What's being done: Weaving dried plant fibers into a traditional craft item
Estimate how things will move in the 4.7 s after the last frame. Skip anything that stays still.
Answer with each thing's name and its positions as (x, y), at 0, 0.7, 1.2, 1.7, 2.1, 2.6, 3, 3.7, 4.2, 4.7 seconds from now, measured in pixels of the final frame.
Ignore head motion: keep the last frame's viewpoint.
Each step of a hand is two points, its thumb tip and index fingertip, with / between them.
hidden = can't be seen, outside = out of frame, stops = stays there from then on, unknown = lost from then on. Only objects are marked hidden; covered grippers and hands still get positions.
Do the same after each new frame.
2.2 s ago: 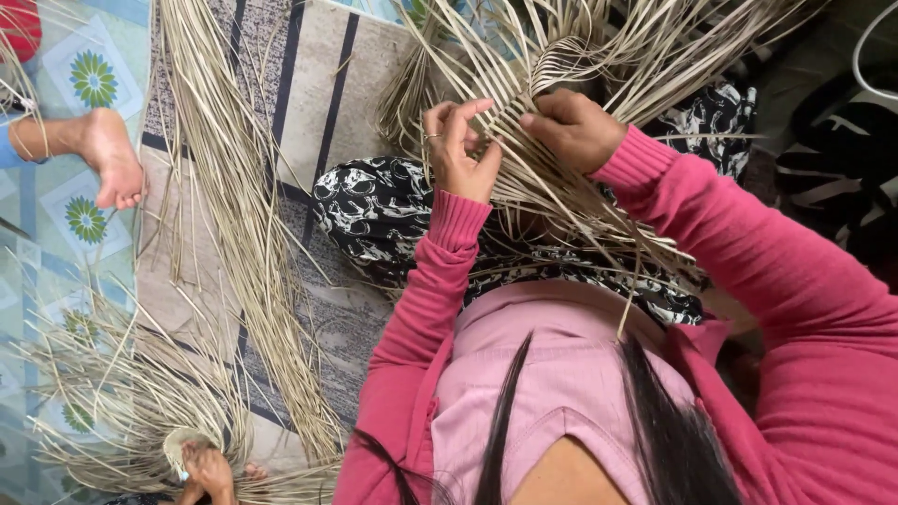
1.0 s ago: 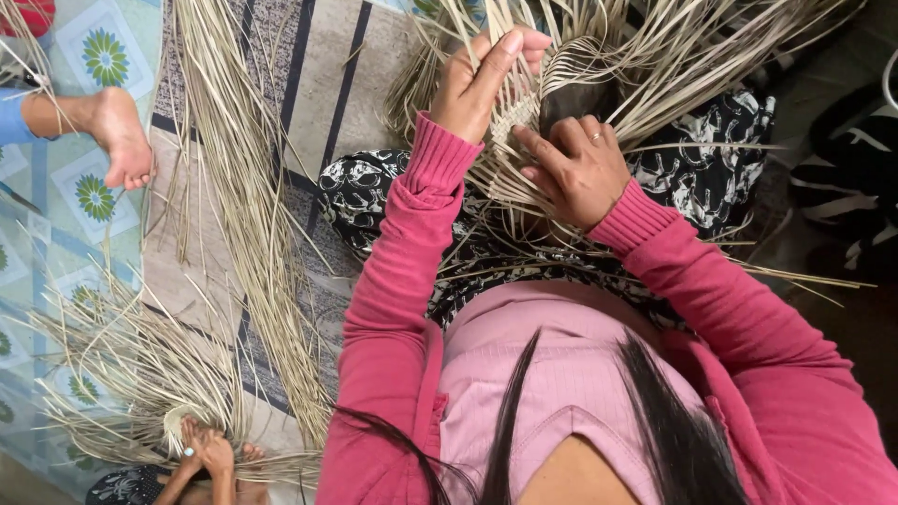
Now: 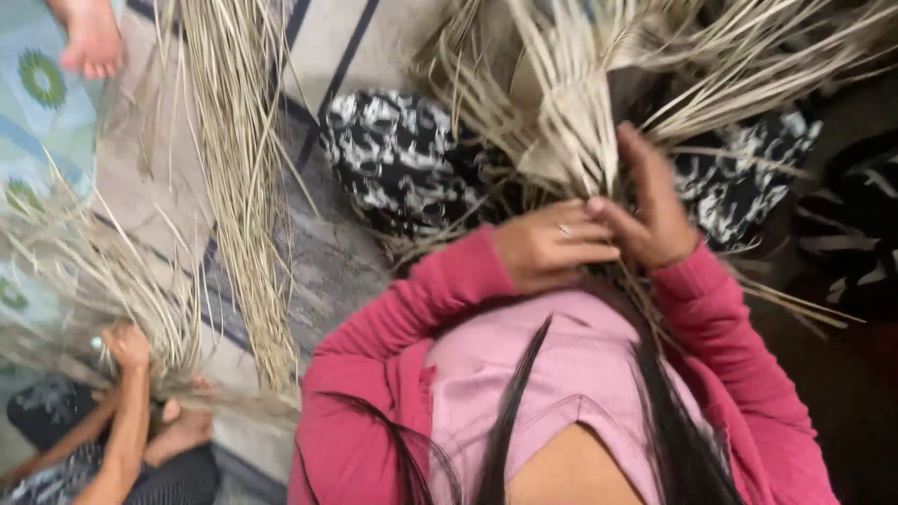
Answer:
single dried fiber strand: hidden hidden (535, 253) (500, 233) (489, 242) (494, 251) (529, 225) (557, 236) (498, 228) (526, 226)
left hand: (577, 271)/(607, 245) (464, 230)/(462, 216) (533, 266)/(537, 256) (413, 251)/(415, 258) (411, 251)/(406, 239) (489, 252)/(491, 245) (404, 225)/(408, 226) (425, 215)/(430, 214) (494, 232)/(497, 229) (478, 249)/(483, 253)
right hand: (586, 212)/(621, 130) (537, 246)/(530, 242) (551, 269)/(549, 261) (584, 220)/(584, 223) (579, 269)/(572, 246) (498, 261)/(490, 240) (663, 231)/(660, 225) (699, 253)/(698, 242) (502, 234)/(505, 230) (559, 241)/(571, 214)

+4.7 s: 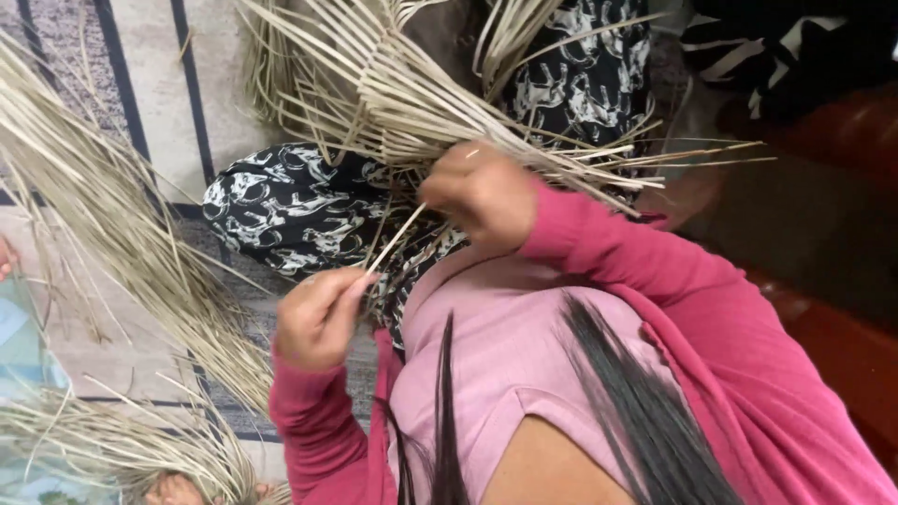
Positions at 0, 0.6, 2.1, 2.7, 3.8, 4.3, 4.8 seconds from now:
single dried fiber strand: (397, 237) (302, 286) (396, 154) (389, 83) (344, 174) (325, 161) (353, 93)
left hand: (362, 284)/(371, 285) outside (326, 176)/(334, 166) (150, 275)/(138, 265) (244, 239)/(278, 242) (154, 253)/(170, 238) (176, 237)/(175, 226)
right hand: (436, 234)/(437, 200) (641, 3)/(622, 6) (470, 135)/(465, 146) outside (445, 110)/(452, 128) (500, 86)/(491, 105) outside

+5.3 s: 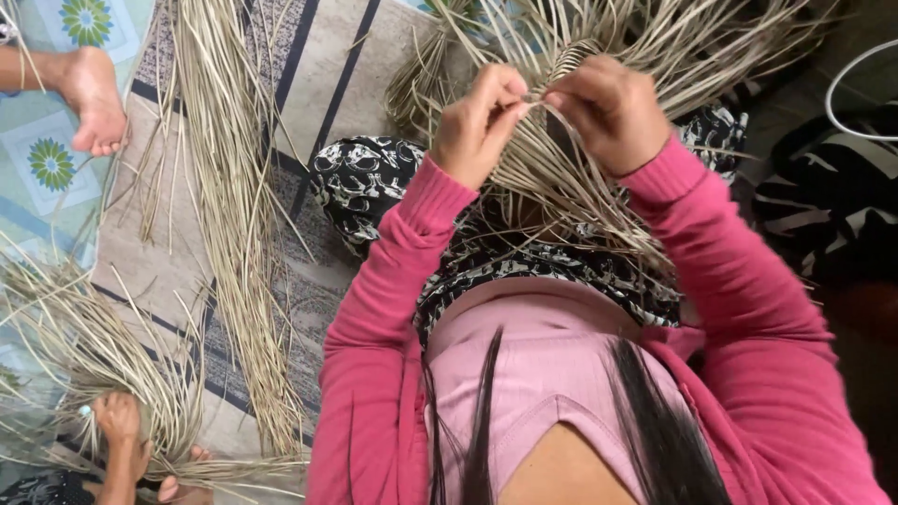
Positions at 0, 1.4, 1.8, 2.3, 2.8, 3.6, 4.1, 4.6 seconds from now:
partly woven straw piece with loose fiber ends: (544, 91) (545, 111) (530, 117) (538, 113) (541, 103) (538, 89) (530, 91) (542, 98)
single dried fiber strand: (535, 101) (481, 141) (461, 150) (453, 155) (450, 146) (513, 106) (517, 111) hidden
left hand: (523, 98)/(518, 87) (403, 204)/(407, 208) (379, 220)/(384, 221) (367, 233)/(370, 233) (362, 222)/(367, 224) (491, 128)/(490, 134) (500, 132)/(503, 149) (505, 134)/(503, 152)
right hand: (554, 93)/(556, 99) (584, 59)/(595, 50) (559, 63)/(569, 63) (556, 65)/(569, 62) (544, 69)/(551, 63) (535, 84)/(545, 86) (539, 101)/(541, 95) outside

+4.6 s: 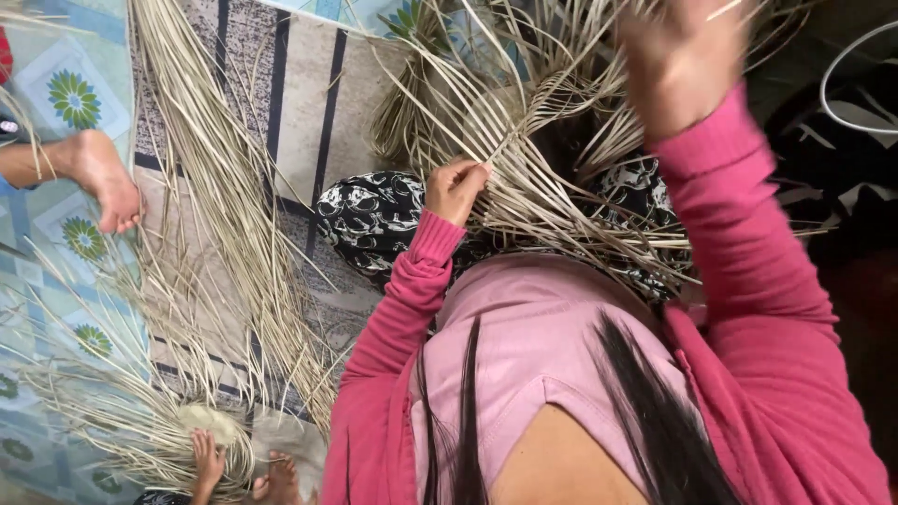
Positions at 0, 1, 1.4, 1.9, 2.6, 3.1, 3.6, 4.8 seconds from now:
left hand: (485, 171)/(487, 188) (487, 170)/(485, 171) (481, 172)/(485, 174) (478, 173)/(481, 174) (481, 174)/(485, 168) (481, 171)/(484, 172) (480, 170)/(485, 173) (492, 171)/(492, 172)
right hand: (630, 14)/(613, 17) (506, 184)/(496, 174) (502, 178)/(491, 173) (490, 174)/(488, 170) (489, 187)/(484, 178) (498, 183)/(492, 177) (499, 180)/(502, 183) (492, 143)/(471, 127)

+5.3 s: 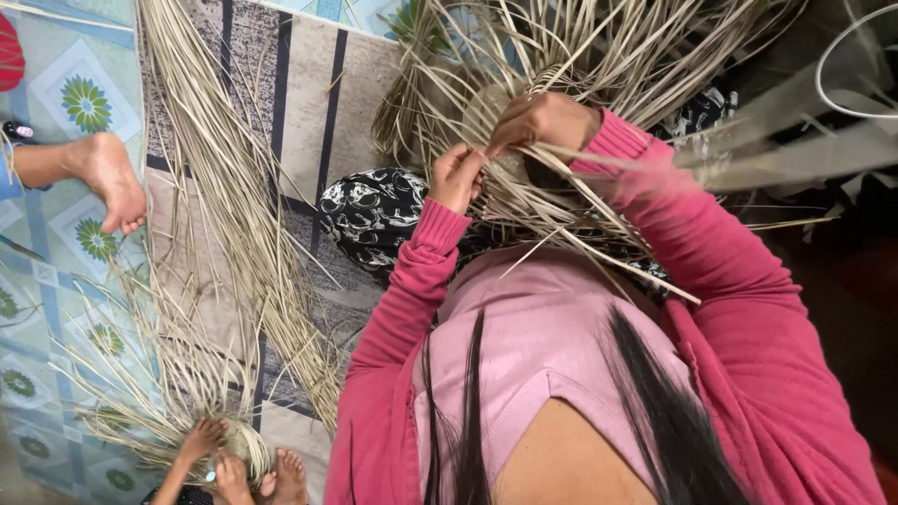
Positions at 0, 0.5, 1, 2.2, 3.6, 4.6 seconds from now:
partly woven straw piece with loose fiber ends: (508, 126) (510, 115) (528, 120) (517, 113) (510, 113) (522, 99)
left hand: (482, 157)/(486, 153) (495, 143)/(488, 157) (489, 137)/(488, 146) (493, 119)/(504, 132) (497, 124)/(495, 145) (503, 112)/(492, 120)
right hand: (502, 153)/(493, 150) (490, 130)/(486, 107) (497, 137)/(509, 136) (481, 115)/(497, 110) (513, 109)/(517, 104) (526, 116)/(516, 117)

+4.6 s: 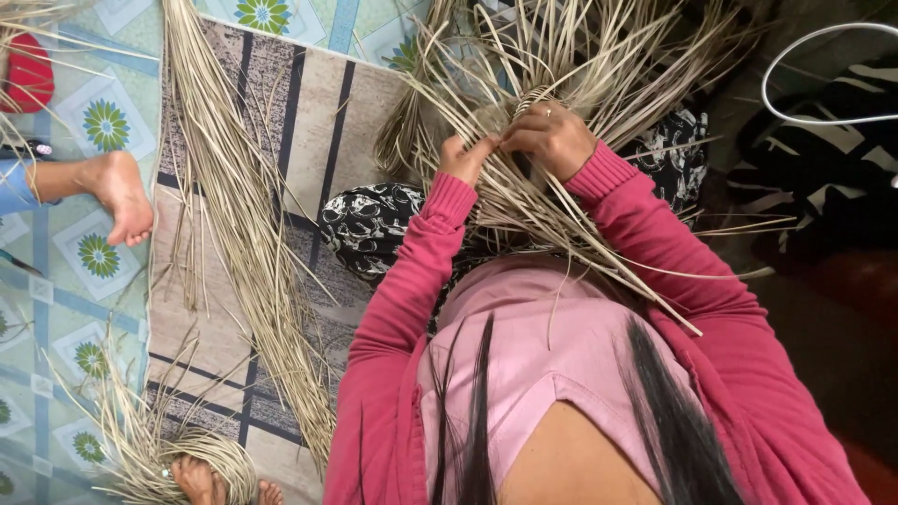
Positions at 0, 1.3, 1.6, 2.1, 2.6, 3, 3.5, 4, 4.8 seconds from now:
left hand: (495, 139)/(485, 146) (494, 133)/(463, 137) (495, 132)/(465, 133) (511, 142)/(498, 136) (497, 132)/(495, 112) (505, 133)/(498, 130) (497, 130)/(492, 136) (494, 96)/(488, 103) (563, 193)/(565, 177)
right hand: (516, 140)/(507, 140) (505, 143)/(504, 147) (531, 153)/(520, 156) (492, 103)/(494, 101) (530, 118)/(525, 126) (511, 149)/(514, 130) (591, 229)/(584, 225) (709, 294)/(698, 283) (791, 278)/(776, 269)

